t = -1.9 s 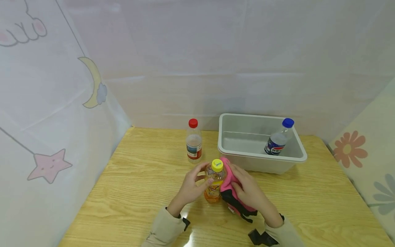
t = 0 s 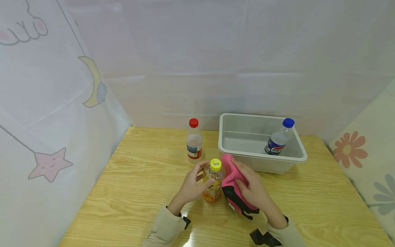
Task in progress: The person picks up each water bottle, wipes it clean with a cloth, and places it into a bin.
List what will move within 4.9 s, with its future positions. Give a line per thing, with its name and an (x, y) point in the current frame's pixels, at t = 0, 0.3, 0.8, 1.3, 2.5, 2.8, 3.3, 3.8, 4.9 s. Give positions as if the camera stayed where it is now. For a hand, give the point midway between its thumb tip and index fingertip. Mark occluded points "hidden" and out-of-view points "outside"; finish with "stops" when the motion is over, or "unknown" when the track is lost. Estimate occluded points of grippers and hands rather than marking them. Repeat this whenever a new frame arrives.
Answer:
pink cloth with black trim: (236, 188) (234, 185) (234, 185) (233, 185) (233, 203) (236, 204) (238, 203) (237, 189) (234, 194)
right hand: (238, 172) (236, 169) (233, 169) (233, 169) (228, 184) (230, 186) (233, 185) (238, 174) (232, 176)

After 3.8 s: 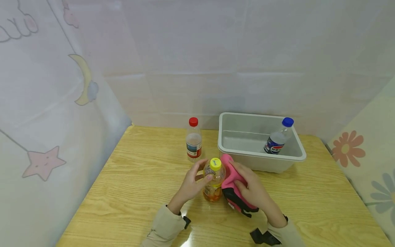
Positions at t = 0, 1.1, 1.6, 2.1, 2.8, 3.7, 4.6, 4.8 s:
pink cloth with black trim: (236, 187) (234, 193) (231, 202) (232, 202) (236, 186) (235, 191) (257, 195) (273, 197)
right hand: (237, 173) (231, 175) (227, 184) (228, 184) (237, 172) (230, 174) (254, 183) (266, 186)

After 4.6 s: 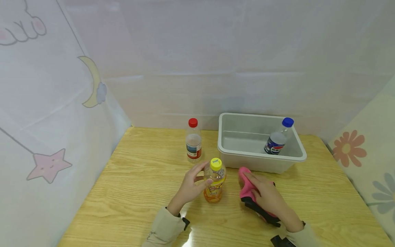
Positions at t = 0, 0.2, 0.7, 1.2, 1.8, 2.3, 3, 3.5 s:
yellow-capped iced tea bottle: (214, 182) (215, 182) (214, 182) (214, 181) (215, 181) (219, 173) (229, 146) hidden
pink cloth with black trim: (257, 196) (273, 198) (273, 203) stops
left hand: (215, 171) (216, 171) (215, 170) (216, 171) (216, 171) (221, 164) (230, 135) unknown
right hand: (254, 184) (267, 187) (260, 199) (273, 183) (308, 157) (302, 154) (302, 155) unknown

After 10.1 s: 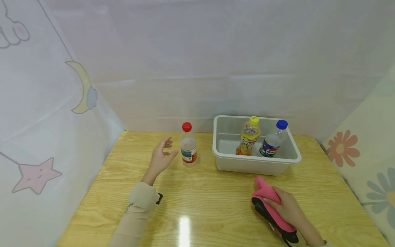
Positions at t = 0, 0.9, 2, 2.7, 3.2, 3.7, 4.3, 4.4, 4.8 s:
pink cloth with black trim: (273, 209) (268, 203) (261, 200) (253, 192) (244, 189) (234, 189) (232, 192) (233, 193) (233, 200)
red-capped clear water bottle: (188, 145) (189, 145) (189, 153) (201, 171) (207, 180) stops
left hand: (179, 144) (188, 135) (192, 146) (205, 164) (211, 173) (214, 177) stops
right hand: (269, 196) (267, 184) (262, 180) (256, 175) (246, 172) (230, 172) (225, 176) (225, 177) (224, 183)

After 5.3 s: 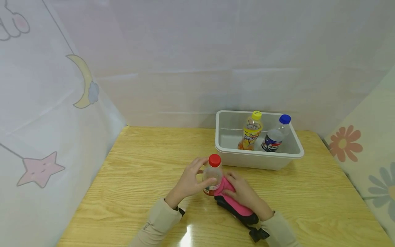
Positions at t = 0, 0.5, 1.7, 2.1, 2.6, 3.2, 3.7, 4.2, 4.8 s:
pink cloth with black trim: (234, 200) (237, 198) (239, 183) (237, 185) (238, 190) (235, 199) (236, 199) (240, 191) (241, 184)
right hand: (226, 183) (228, 183) (232, 167) (229, 169) (231, 173) (228, 184) (229, 184) (236, 174) (237, 167)

